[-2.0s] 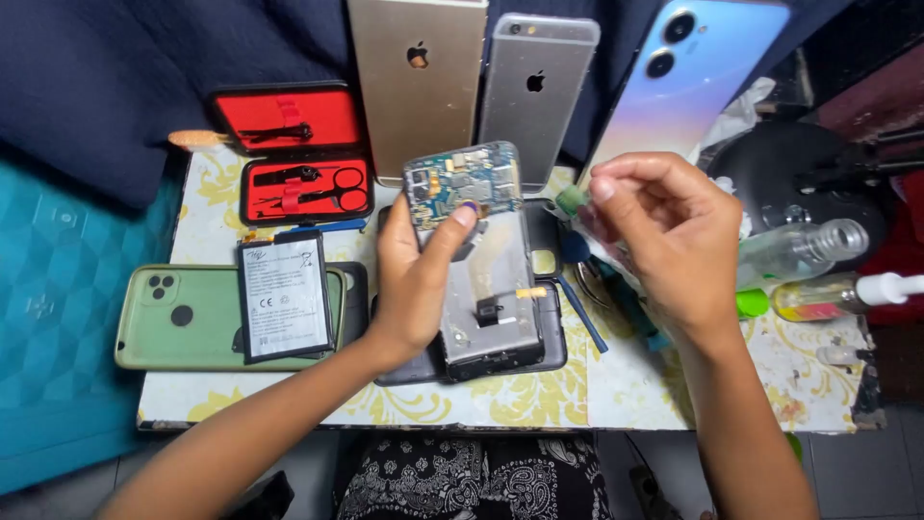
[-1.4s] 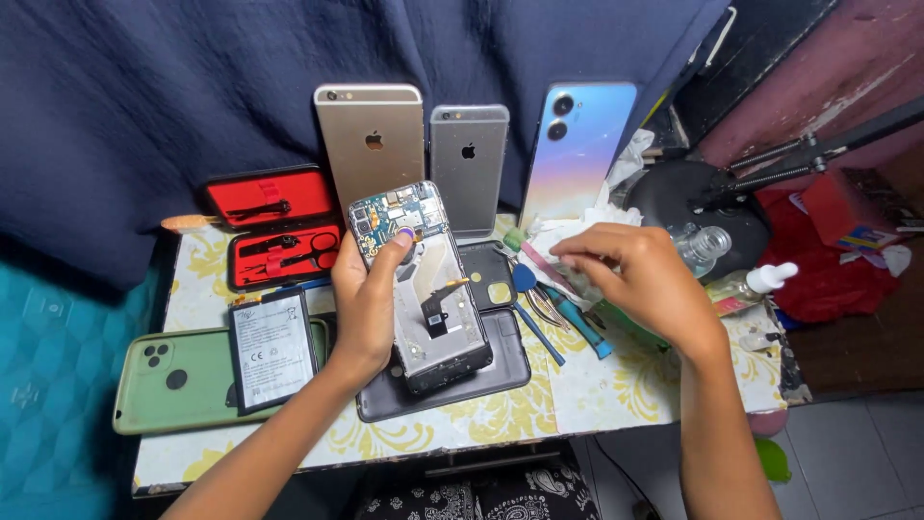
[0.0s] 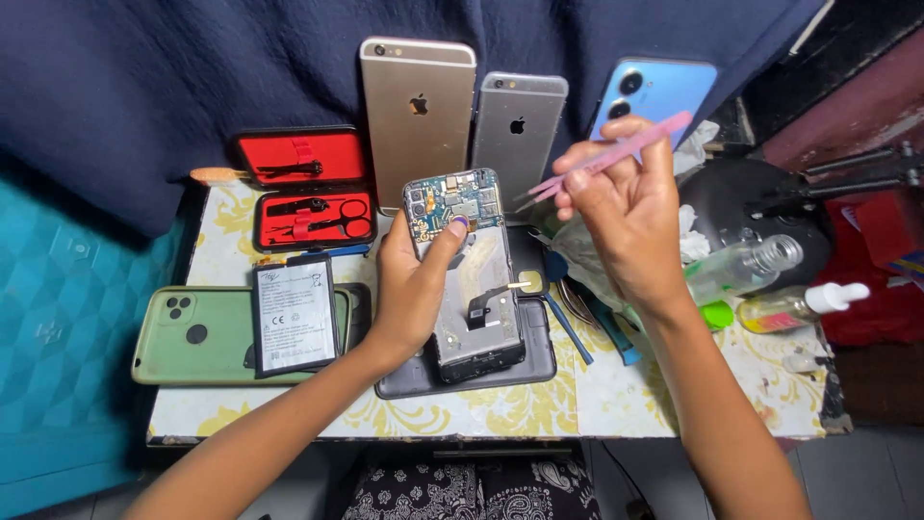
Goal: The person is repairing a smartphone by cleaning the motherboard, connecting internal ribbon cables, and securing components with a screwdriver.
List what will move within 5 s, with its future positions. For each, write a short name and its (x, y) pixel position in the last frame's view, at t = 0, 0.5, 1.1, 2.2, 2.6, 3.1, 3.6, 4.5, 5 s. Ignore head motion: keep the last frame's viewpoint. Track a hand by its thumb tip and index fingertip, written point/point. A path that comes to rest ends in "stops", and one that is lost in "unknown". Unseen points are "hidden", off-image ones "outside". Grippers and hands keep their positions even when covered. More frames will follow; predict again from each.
opened smartphone with exposed motherboard: (465, 274) (473, 265) (480, 269) (481, 273) stops
pink tweezers: (606, 159) (583, 178) (580, 190) (584, 210) (582, 207) (579, 208) (580, 211) stops
left hand: (460, 219)/(451, 202) (466, 224)/(463, 202) (471, 233)/(466, 208) stops
right hand: (572, 175)/(611, 133) (557, 190)/(584, 172) (545, 202)/(574, 189) (548, 212)/(582, 206) stops

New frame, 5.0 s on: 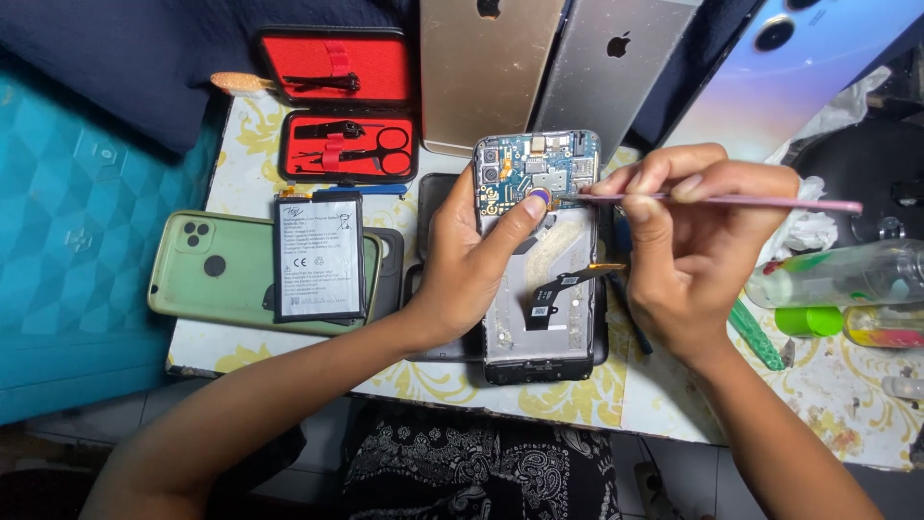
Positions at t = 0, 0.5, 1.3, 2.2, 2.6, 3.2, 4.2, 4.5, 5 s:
opened smartphone with exposed motherboard: (539, 257) (538, 259) (542, 262) (543, 261) (547, 265) (516, 242) (522, 251) (525, 253) (529, 260)
pink tweezers: (712, 201) (716, 198) (721, 188) (701, 214) (746, 181) (627, 266) (672, 247) (676, 251) (682, 257)
crumpled white tissue: (803, 228) (803, 228) (803, 228) (803, 228) (803, 228) (803, 228) (803, 228) (713, 210) (767, 176)
left hand: (535, 198)/(533, 162) (531, 203)/(537, 170) (530, 197)/(543, 172) (531, 206)/(534, 174) (540, 209)/(545, 174) (501, 180)/(506, 158) (512, 185)/(521, 154) (515, 188)/(524, 159) (523, 198)/(532, 167)
right hand: (640, 189)/(701, 193) (650, 193)/(714, 194) (651, 190)/(713, 183) (627, 205)/(689, 205) (701, 167)/(770, 172) (635, 280)/(614, 262) (672, 271)/(675, 257) (704, 237)/(707, 177) (796, 154)/(787, 156)

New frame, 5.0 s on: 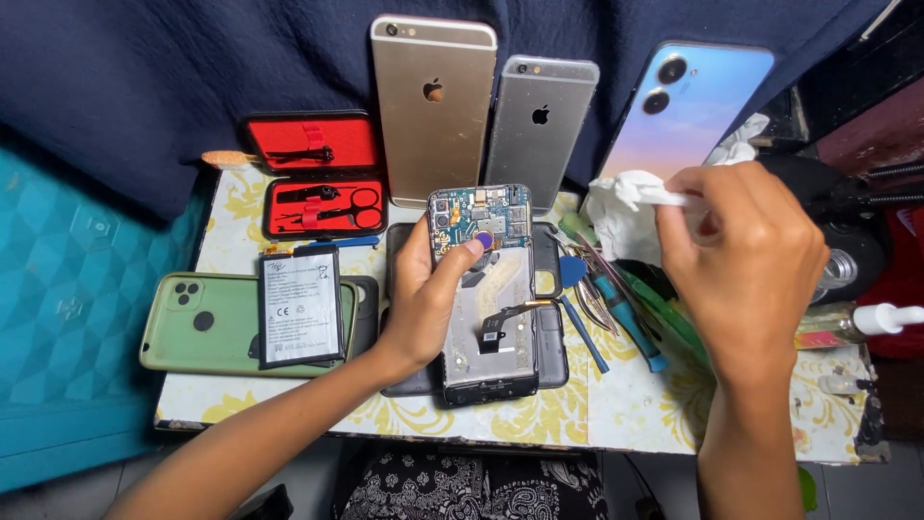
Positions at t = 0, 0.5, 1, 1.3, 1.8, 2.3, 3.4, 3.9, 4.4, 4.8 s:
opened smartphone with exposed motherboard: (485, 293) (491, 292) (500, 298) stops
crumpled white tissue: (635, 214) (619, 233) (501, 240) (506, 242) (504, 244) (510, 242) (584, 258) (530, 297) stops
left hand: (474, 241)/(481, 215) (482, 242)/(488, 217) (489, 246)/(495, 220) (488, 248)/(498, 221) (481, 243)/(492, 214) (488, 246)/(495, 219) (491, 243)/(498, 214) (492, 247)/(500, 223) (492, 246)/(499, 224) (462, 225)/(496, 232)
right hand: (687, 192)/(678, 195) (646, 218)/(659, 242) (518, 248)/(496, 237) (519, 253)/(503, 241) (537, 254)/(501, 243) (518, 252)/(508, 239) (604, 208)/(625, 243) (516, 266)/(508, 248) (521, 251)/(508, 244) (512, 245)/(508, 240)

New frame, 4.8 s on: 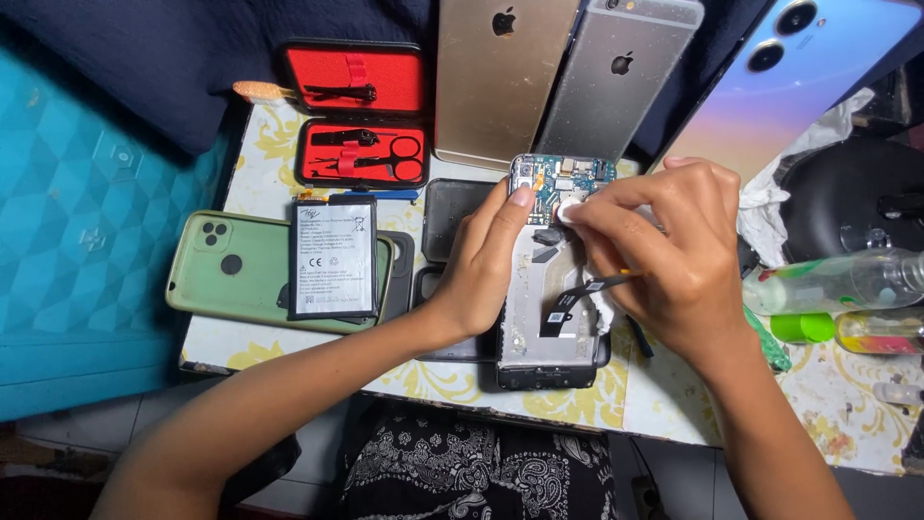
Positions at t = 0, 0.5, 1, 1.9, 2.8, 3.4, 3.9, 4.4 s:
opened smartphone with exposed motherboard: (554, 270) (557, 273) (543, 261) (551, 263) (560, 264) (559, 257) (558, 253) (560, 248)
crumpled white tissue: (596, 277) (615, 267) (706, 232) (746, 180) stops
left hand: (522, 187)/(556, 199) (528, 189)/(555, 211) (508, 178)/(492, 167) (523, 177)/(559, 171) (569, 246)/(559, 178) (564, 243)/(555, 180) (560, 244)/(555, 189) (560, 250)/(547, 199)
right hand: (579, 215)/(576, 208) (614, 201)/(604, 195) (715, 164)/(712, 171) (576, 230)/(594, 220) (607, 219)/(621, 194) (601, 237)/(613, 231) (609, 218)/(615, 212) (624, 237)/(607, 248)

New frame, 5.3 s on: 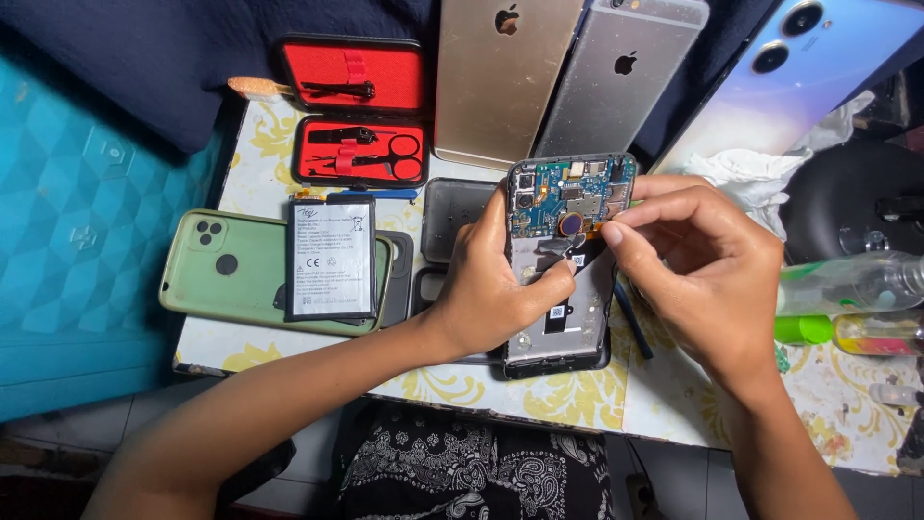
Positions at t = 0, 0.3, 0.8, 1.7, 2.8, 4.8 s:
opened smartphone with exposed motherboard: (563, 264) (563, 267) (564, 267) (557, 278) (551, 281) (553, 273)
left hand: (567, 261)/(556, 202) (565, 261)/(558, 201) (566, 264)/(557, 206) (580, 253)/(563, 203) (561, 233)/(560, 201) (559, 219)/(560, 192)
right hand: (613, 229)/(623, 223) (613, 229)/(624, 221) (608, 232)/(623, 225) (599, 236)/(607, 199) (593, 233)/(596, 183) unknown

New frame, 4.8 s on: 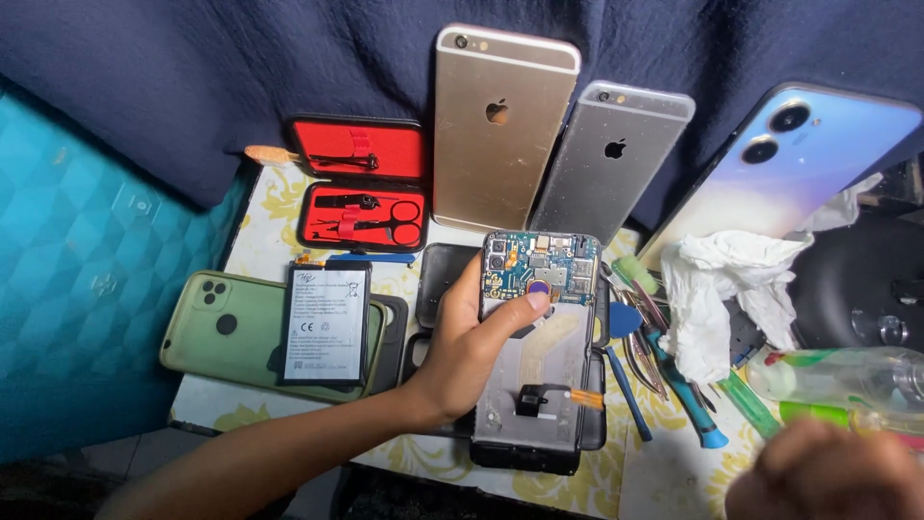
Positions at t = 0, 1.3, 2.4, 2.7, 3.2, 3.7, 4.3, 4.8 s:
opened smartphone with exposed motherboard: (533, 348) (348, 378) (306, 459) (371, 321) (434, 182) (428, 197) (408, 195) (427, 199)
blue screwdriver: (683, 387) (683, 387) (805, 337) (789, 240) (640, 182) (612, 190) (596, 191) (597, 191)
left hand: (539, 296)/(544, 266) (352, 301)/(353, 297) (300, 402)/(315, 363) (376, 243)/(370, 227) (464, 99)/(481, 87) (452, 108)/(456, 89) (421, 101)/(425, 79) (439, 118)/(446, 104)

